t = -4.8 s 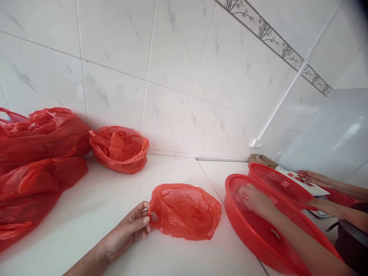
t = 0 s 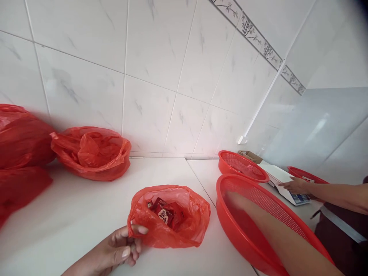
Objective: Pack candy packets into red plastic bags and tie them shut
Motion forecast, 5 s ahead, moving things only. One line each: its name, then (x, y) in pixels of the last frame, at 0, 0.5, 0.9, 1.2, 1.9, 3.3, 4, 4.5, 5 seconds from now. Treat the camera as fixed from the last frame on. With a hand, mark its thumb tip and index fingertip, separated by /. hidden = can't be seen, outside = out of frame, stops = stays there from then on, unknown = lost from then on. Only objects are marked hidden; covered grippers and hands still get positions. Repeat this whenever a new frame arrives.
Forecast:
red plastic bag: (170, 218) (167, 219) (162, 231) (160, 229) (161, 229) hidden outside outside outside
left hand: (129, 248)/(144, 231) (130, 250)/(145, 233) (130, 256)/(145, 236) (131, 257)/(144, 239) (132, 265)/(134, 259) (118, 200)/(132, 199) (134, 207)/(143, 208) (128, 201)/(133, 206) (129, 200)/(131, 209)

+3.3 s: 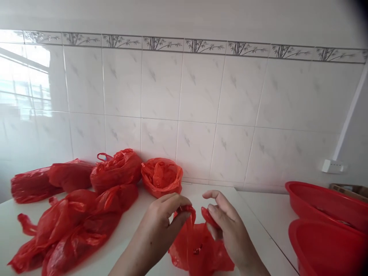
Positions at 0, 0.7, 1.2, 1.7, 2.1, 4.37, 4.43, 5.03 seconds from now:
red plastic bag: (198, 249) (198, 260) (204, 263) (203, 259) (211, 258) (130, 221) (116, 218) (116, 226)
left hand: (185, 212)/(194, 214) (194, 224)/(201, 227) (189, 217)/(193, 223) (189, 217)/(191, 226) (193, 243)/(194, 257) (137, 217)/(141, 206) (134, 219)/(139, 204) (147, 202)/(148, 193)
right hand: (210, 200)/(204, 199) (205, 201)/(202, 221) (202, 222)/(197, 215) (206, 211)/(196, 211) (213, 210)/(209, 204) (210, 218)/(210, 224) stops

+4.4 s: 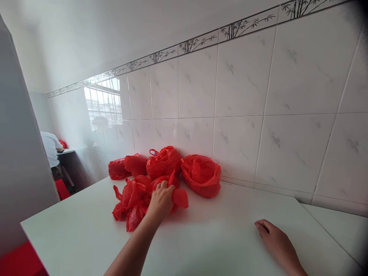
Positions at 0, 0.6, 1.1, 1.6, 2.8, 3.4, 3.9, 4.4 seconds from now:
red plastic bag: hidden hidden (202, 161) (248, 227) (262, 224) (257, 224) (236, 215) (263, 234)
left hand: (179, 204)/(182, 193) (188, 192)/(189, 185) (204, 161)/(202, 157) (233, 209)/(229, 209) (226, 221)/(220, 218) (250, 249)/(239, 224) (216, 212)/(216, 213) (233, 242)/(241, 215)

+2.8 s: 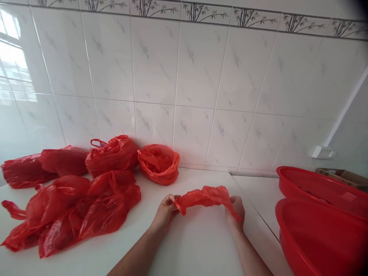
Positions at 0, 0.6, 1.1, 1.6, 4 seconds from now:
red plastic bag: (207, 198) (204, 198) (189, 196) (207, 205) (209, 232)
left hand: (181, 204)/(175, 203) (198, 221)/(191, 203) (172, 199)/(172, 199) (185, 219)/(192, 196) unknown

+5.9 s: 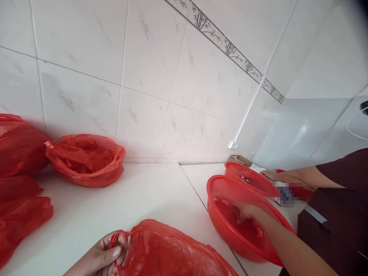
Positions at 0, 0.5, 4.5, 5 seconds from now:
red plastic bag: (173, 255) (178, 256) (172, 241) (172, 242)
left hand: (124, 245)/(124, 251) (124, 247)/(137, 220) (129, 244)/(139, 217) (128, 246)/(140, 221)
right hand: (244, 215)/(239, 207) (220, 200)/(215, 195) unknown

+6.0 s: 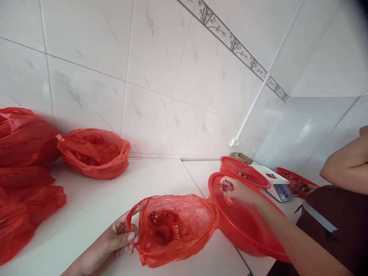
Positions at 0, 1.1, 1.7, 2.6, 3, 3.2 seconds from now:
red plastic bag: (175, 229) (176, 230) (177, 231) (175, 215) (156, 210) (151, 214)
handful of red and white candy packets: (227, 189) (172, 226) (172, 226) hidden hidden hidden
left hand: (138, 232)/(143, 228) (138, 233)/(147, 209) (138, 234)/(145, 208) (149, 159)/(146, 138) (130, 174)/(130, 165) (132, 179)/(136, 169)
right hand: (224, 193)/(225, 190) (229, 214)/(234, 214) (224, 194)/(227, 199) (215, 161)/(214, 165) (195, 153)/(180, 159) (175, 160)/(165, 160)

